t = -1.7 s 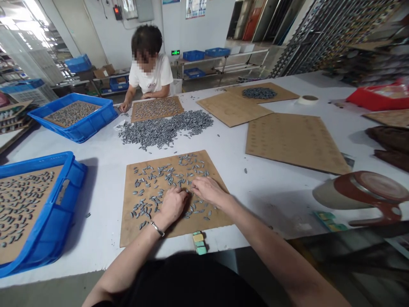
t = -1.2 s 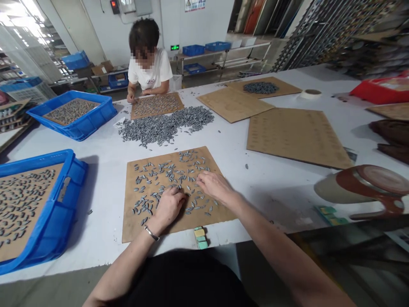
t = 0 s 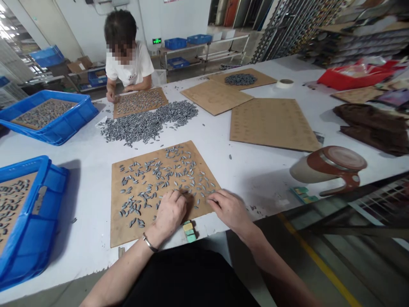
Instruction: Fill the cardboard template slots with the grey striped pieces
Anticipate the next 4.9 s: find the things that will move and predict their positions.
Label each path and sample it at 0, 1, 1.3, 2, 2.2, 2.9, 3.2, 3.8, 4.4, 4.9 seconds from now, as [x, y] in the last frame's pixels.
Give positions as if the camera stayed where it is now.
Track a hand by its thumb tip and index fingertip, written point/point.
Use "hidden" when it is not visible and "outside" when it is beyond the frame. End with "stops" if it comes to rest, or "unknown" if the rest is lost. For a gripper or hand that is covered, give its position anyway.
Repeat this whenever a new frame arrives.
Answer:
grey striped pieces: [183, 193] [167, 204] [171, 204] [177, 203] [179, 205] [159, 200] [166, 201] [169, 195] [178, 194] [176, 194]
left hand: [183, 201]/[184, 205] [168, 210]/[170, 212] [175, 211]/[176, 213] [181, 211]/[180, 215] [183, 213]/[181, 216] [159, 205]/[162, 206] [167, 207]/[169, 208] [169, 203]/[172, 205] [176, 200]/[177, 206] [175, 201]/[175, 206]
right hand: [210, 199]/[208, 202] [192, 202]/[189, 207] [189, 202]/[189, 208] [187, 196]/[189, 202] [188, 196]/[189, 201] [183, 199]/[185, 202] [183, 198]/[183, 202] [179, 199]/[179, 205] [212, 203]/[210, 209] [206, 202]/[206, 208]

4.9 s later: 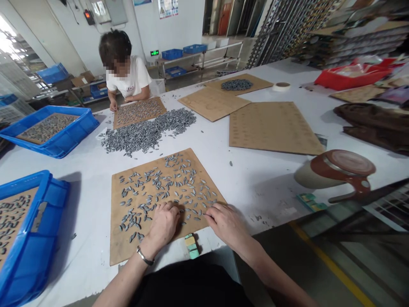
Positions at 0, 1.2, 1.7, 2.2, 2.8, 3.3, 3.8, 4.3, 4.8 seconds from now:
grey striped pieces: [177, 206] [170, 206] [175, 195] [172, 197] [166, 194] [168, 194] [169, 195] [171, 186] [180, 178]
left hand: [176, 213]/[177, 218] [169, 209]/[171, 211] [175, 201]/[177, 203] [171, 202]/[174, 203] [167, 198]/[169, 200] [169, 199]/[171, 201] [170, 200]/[172, 203] [172, 191]/[174, 194] [180, 184]/[181, 187]
right hand: [208, 212]/[209, 219] [213, 212]/[211, 218] [202, 190]/[202, 196] [198, 188]/[198, 194] [201, 182]/[201, 187] [213, 178]/[212, 183] unknown

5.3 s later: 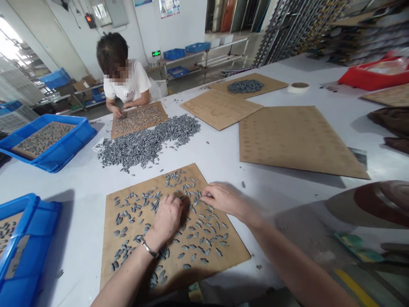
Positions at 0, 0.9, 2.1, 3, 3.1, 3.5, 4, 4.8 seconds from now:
grey striped pieces: [180, 197] [165, 203] [160, 215] [164, 214] [168, 213] [187, 210] [174, 207] [166, 212]
left hand: [179, 204]/[180, 208] [164, 206]/[167, 208] [159, 220]/[162, 222] [163, 222]/[167, 223] [168, 220]/[171, 224] [187, 218]/[191, 220] [173, 213]/[177, 214] [166, 218]/[169, 220]
right hand: [204, 195]/[206, 200] [205, 195]/[205, 200] [199, 200]/[199, 206] [195, 205]/[195, 212] [194, 206]/[195, 212] [196, 206]/[197, 211] [193, 219]/[194, 225] [193, 202]/[192, 205]

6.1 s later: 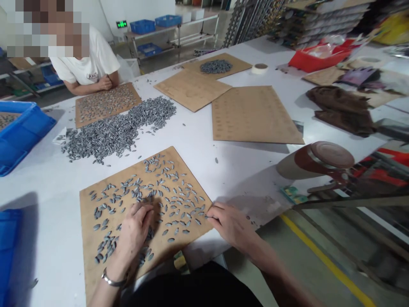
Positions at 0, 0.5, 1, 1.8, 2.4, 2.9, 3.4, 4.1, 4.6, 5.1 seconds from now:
grey striped pieces: [151, 203] [147, 205] [147, 206] [148, 206] [150, 208] [182, 222] [184, 222] [155, 223] [155, 218] [139, 210]
left hand: [151, 210]/[154, 209] [148, 212]/[151, 210] [148, 213]/[150, 211] [150, 215]/[153, 214] [152, 215]/[154, 214] [185, 235]/[186, 236] [186, 232]/[185, 237] [154, 226]/[155, 230] [156, 223]/[156, 226] [138, 216]/[139, 218]
right hand: [212, 216]/[210, 222] [209, 215]/[210, 223] [203, 212]/[202, 220] [205, 211]/[205, 220] [202, 210]/[203, 218] [204, 224]/[203, 231] [201, 221]/[201, 229] [194, 223]/[193, 230] [200, 209]/[197, 214] [194, 186]/[193, 190]

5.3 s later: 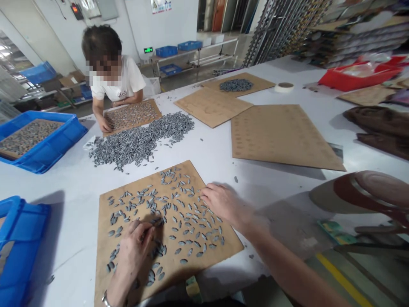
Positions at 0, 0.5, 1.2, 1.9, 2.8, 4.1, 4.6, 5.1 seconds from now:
left hand: [151, 227]/[151, 229] [155, 227]/[155, 228] [159, 224]/[160, 225] [157, 227]/[159, 229] [157, 227]/[158, 228] [156, 227]/[158, 230] [154, 226]/[157, 228] [157, 221]/[159, 223]
right hand: [205, 195]/[204, 200] [192, 194]/[191, 199] [195, 190]/[197, 195] [203, 183]/[202, 187] [204, 191]/[206, 198] [188, 196]/[190, 202] [181, 197]/[183, 204] [180, 208]/[180, 211]

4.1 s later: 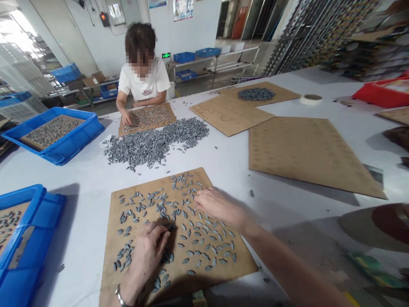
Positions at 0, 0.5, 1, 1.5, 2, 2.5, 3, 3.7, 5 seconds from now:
grey striped pieces: [168, 226] [167, 225] [168, 220] [183, 207] [182, 209] [166, 205] [175, 202] [189, 197] [180, 193]
left hand: [166, 231]/[167, 234] [164, 230]/[166, 232] [167, 225]/[169, 227] [181, 215]/[182, 217] [181, 216]/[182, 222] [164, 209]/[168, 211] [173, 205]/[176, 208] [187, 201]/[190, 207] [177, 197]/[180, 200]
right hand: [201, 203]/[202, 210] [192, 204]/[194, 211] [190, 215]/[190, 218] [198, 206]/[199, 212] [206, 211]/[207, 219] [202, 201]/[201, 207] [208, 189]/[206, 195] [215, 193]/[213, 198] [208, 192]/[206, 198]

